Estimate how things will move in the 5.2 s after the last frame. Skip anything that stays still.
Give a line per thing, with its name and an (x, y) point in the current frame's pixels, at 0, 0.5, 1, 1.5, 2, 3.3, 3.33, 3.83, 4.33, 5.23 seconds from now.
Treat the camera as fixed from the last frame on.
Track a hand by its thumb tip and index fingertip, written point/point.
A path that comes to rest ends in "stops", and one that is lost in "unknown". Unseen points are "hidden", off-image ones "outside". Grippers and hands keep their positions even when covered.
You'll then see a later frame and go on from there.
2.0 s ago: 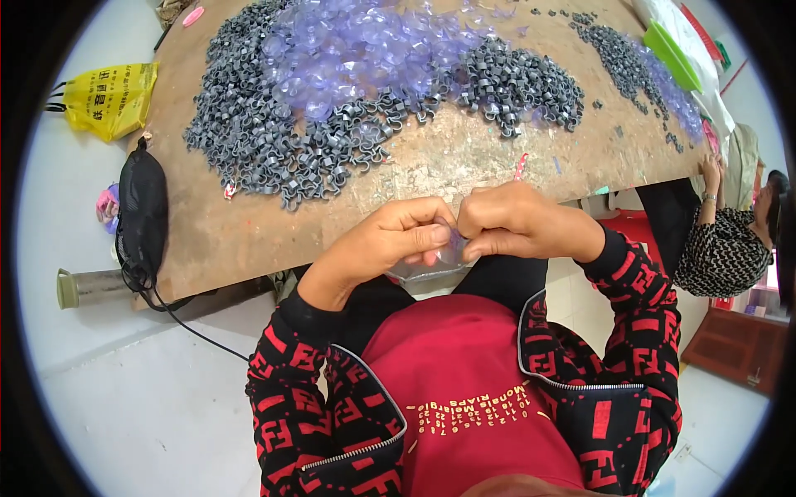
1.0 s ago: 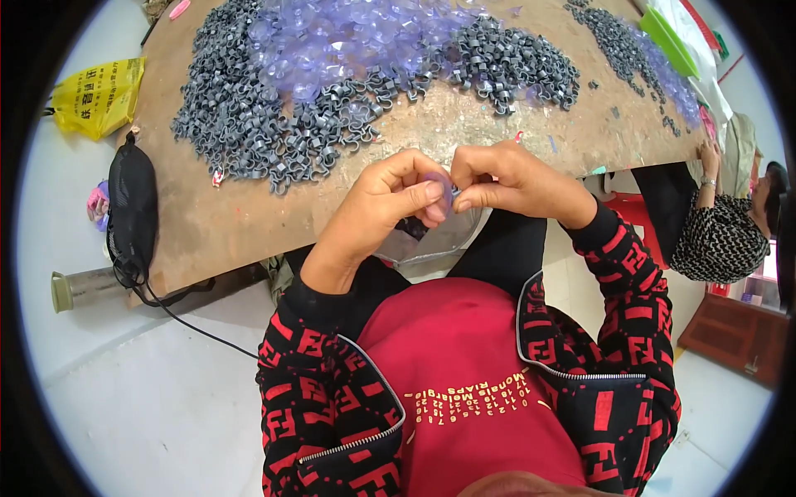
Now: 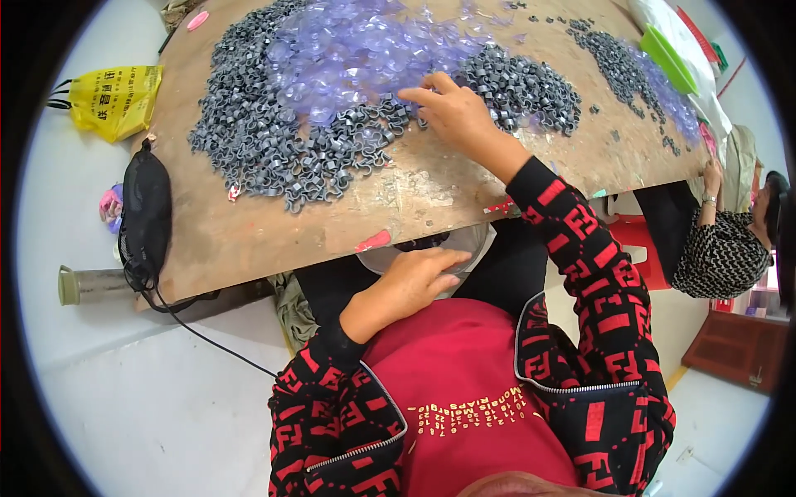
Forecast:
translucent purple suction cup: hidden (443, 124) (439, 219) (392, 204) (407, 187) (433, 196) (433, 195) (429, 191) (421, 187) (423, 187)
small gray plastic clip: hidden (437, 135) (437, 135) (435, 136) (451, 128) (441, 176) (442, 176) (438, 182) (470, 169) (455, 181)
left hand: (449, 279)/(462, 253) (427, 222)/(434, 204) (417, 206)/(430, 201) (398, 207)/(397, 191) (403, 194)/(412, 176) (430, 197)/(435, 179) (432, 196)/(436, 180) (422, 193)/(424, 179) (414, 193)/(413, 177) (420, 192)/(423, 179)
right hand: (426, 111)/(415, 100) (451, 117)/(454, 109) (455, 202)/(456, 199) (447, 131)/(438, 122) (471, 130)/(458, 122) (452, 175)/(448, 165) (452, 175)/(449, 165) (450, 185)/(437, 170) (474, 173)/(466, 159) (461, 188)/(453, 165)

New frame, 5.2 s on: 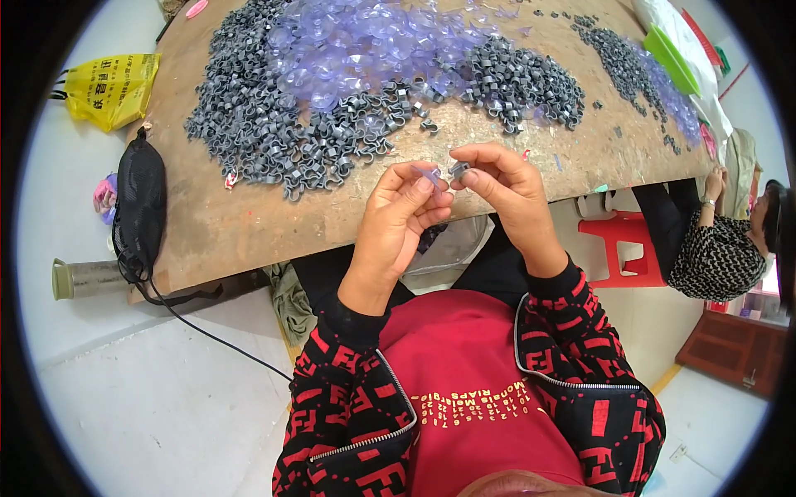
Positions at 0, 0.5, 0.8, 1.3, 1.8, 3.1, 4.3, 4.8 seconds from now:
translucent purple suction cup: (428, 175) (441, 179) (441, 183) (437, 193) (452, 202) (447, 214) (460, 242) (471, 274)
small gray plastic clip: (460, 170) (454, 172) (452, 175) (455, 184) (458, 193) (447, 204) (469, 236) (479, 271)
left hand: (424, 181)/(428, 167) (432, 180)/(437, 176) (435, 184)/(438, 181) (434, 192)/(436, 195) (437, 205)/(439, 201) (436, 214)/(435, 207) (452, 242)/(456, 233) (251, 184)/(226, 159)
right hand: (467, 177)/(460, 154) (462, 178)/(458, 160) (459, 182)/(456, 164) (460, 191)/(453, 184) (466, 197)/(457, 187) (461, 202)/(453, 197) (471, 239)/(469, 225) (486, 268)/(487, 262)

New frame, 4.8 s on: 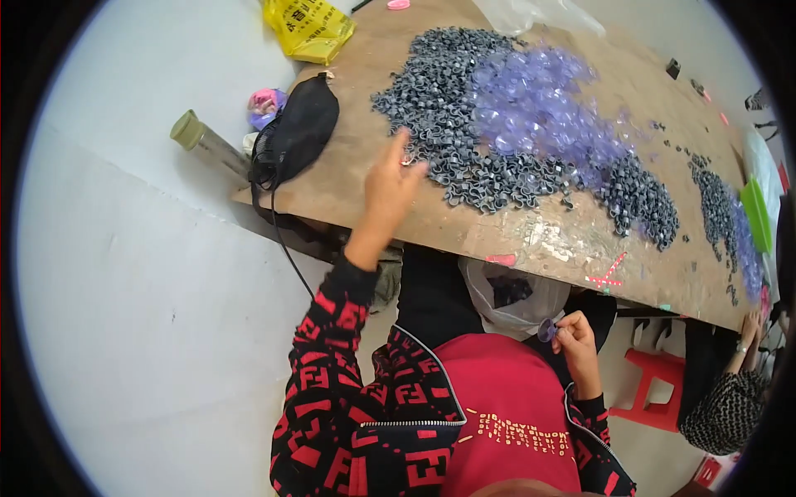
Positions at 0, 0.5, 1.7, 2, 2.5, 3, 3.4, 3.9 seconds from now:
left hand: (428, 171)/(416, 141) (338, 127)/(302, 109) (287, 193)/(251, 173) (347, 134)/(320, 102) (312, 177)/(283, 149) (331, 157)/(306, 125) (363, 75)/(351, 47) (341, 102)/(332, 78)

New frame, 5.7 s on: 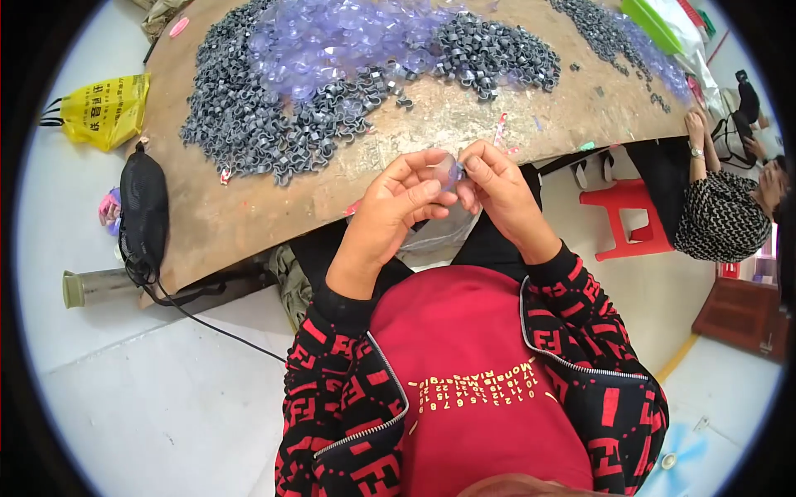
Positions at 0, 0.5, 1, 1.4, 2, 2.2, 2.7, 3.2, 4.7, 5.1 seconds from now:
translucent purple suction cup: (445, 174) (434, 182) (437, 193) (436, 229) hidden hidden hidden hidden hidden hidden
small gray plastic clip: (458, 170) (449, 177) (450, 189) (444, 233) hidden hidden hidden hidden hidden hidden
translucent purple suction cup: hidden hidden hidden hidden hidden (434, 73) (468, 96) (416, 134) (414, 131) (409, 133)
small gray plastic clip: hidden hidden hidden hidden hidden hidden (425, 101) (425, 101) (430, 110) (436, 116)
left hand: (436, 181)/(441, 156) (426, 179)/(426, 171) (427, 192)/(429, 179) (427, 229)/(428, 222) (425, 257)/(430, 230) (419, 205)/(425, 181) (407, 111)/(407, 103) (409, 134)/(404, 117) (411, 132)/(417, 123) (403, 135)/(408, 127)
right hand: (472, 156)/(464, 169) (456, 184)/(453, 170) (457, 198)/(457, 185) (459, 234)/(448, 212) (430, 59)/(420, 50) (444, 65)/(438, 56) (472, 94)/(464, 82) (430, 128)/(431, 119) (442, 111)/(438, 102) (443, 120)/(439, 115)

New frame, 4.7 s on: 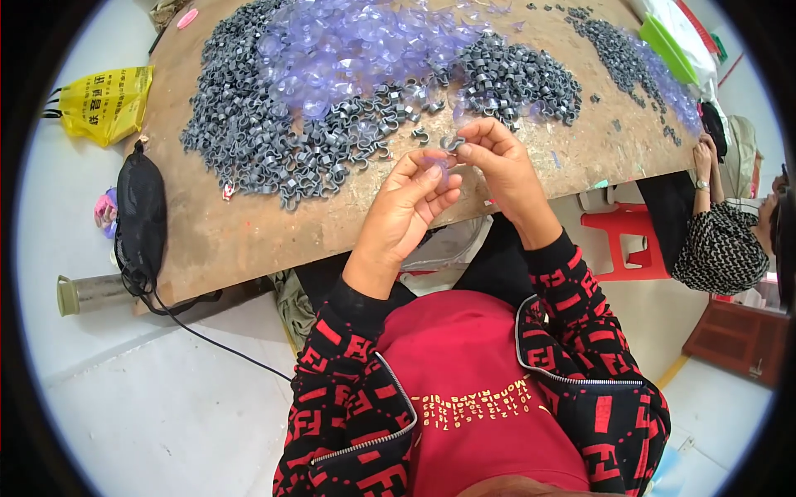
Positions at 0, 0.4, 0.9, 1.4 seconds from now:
translucent purple suction cup: (435, 166) (430, 167) (372, 152) (398, 167)
small gray plastic clip: (453, 143) (458, 151) (419, 169) (445, 149)
left hand: (433, 168)/(439, 158) (424, 170)/(430, 160) (373, 160)/(370, 143) (391, 171)/(393, 158)
right hand: (466, 146)/(462, 134) (465, 156)/(462, 150) (434, 172)/(424, 159) (450, 156)/(444, 140)

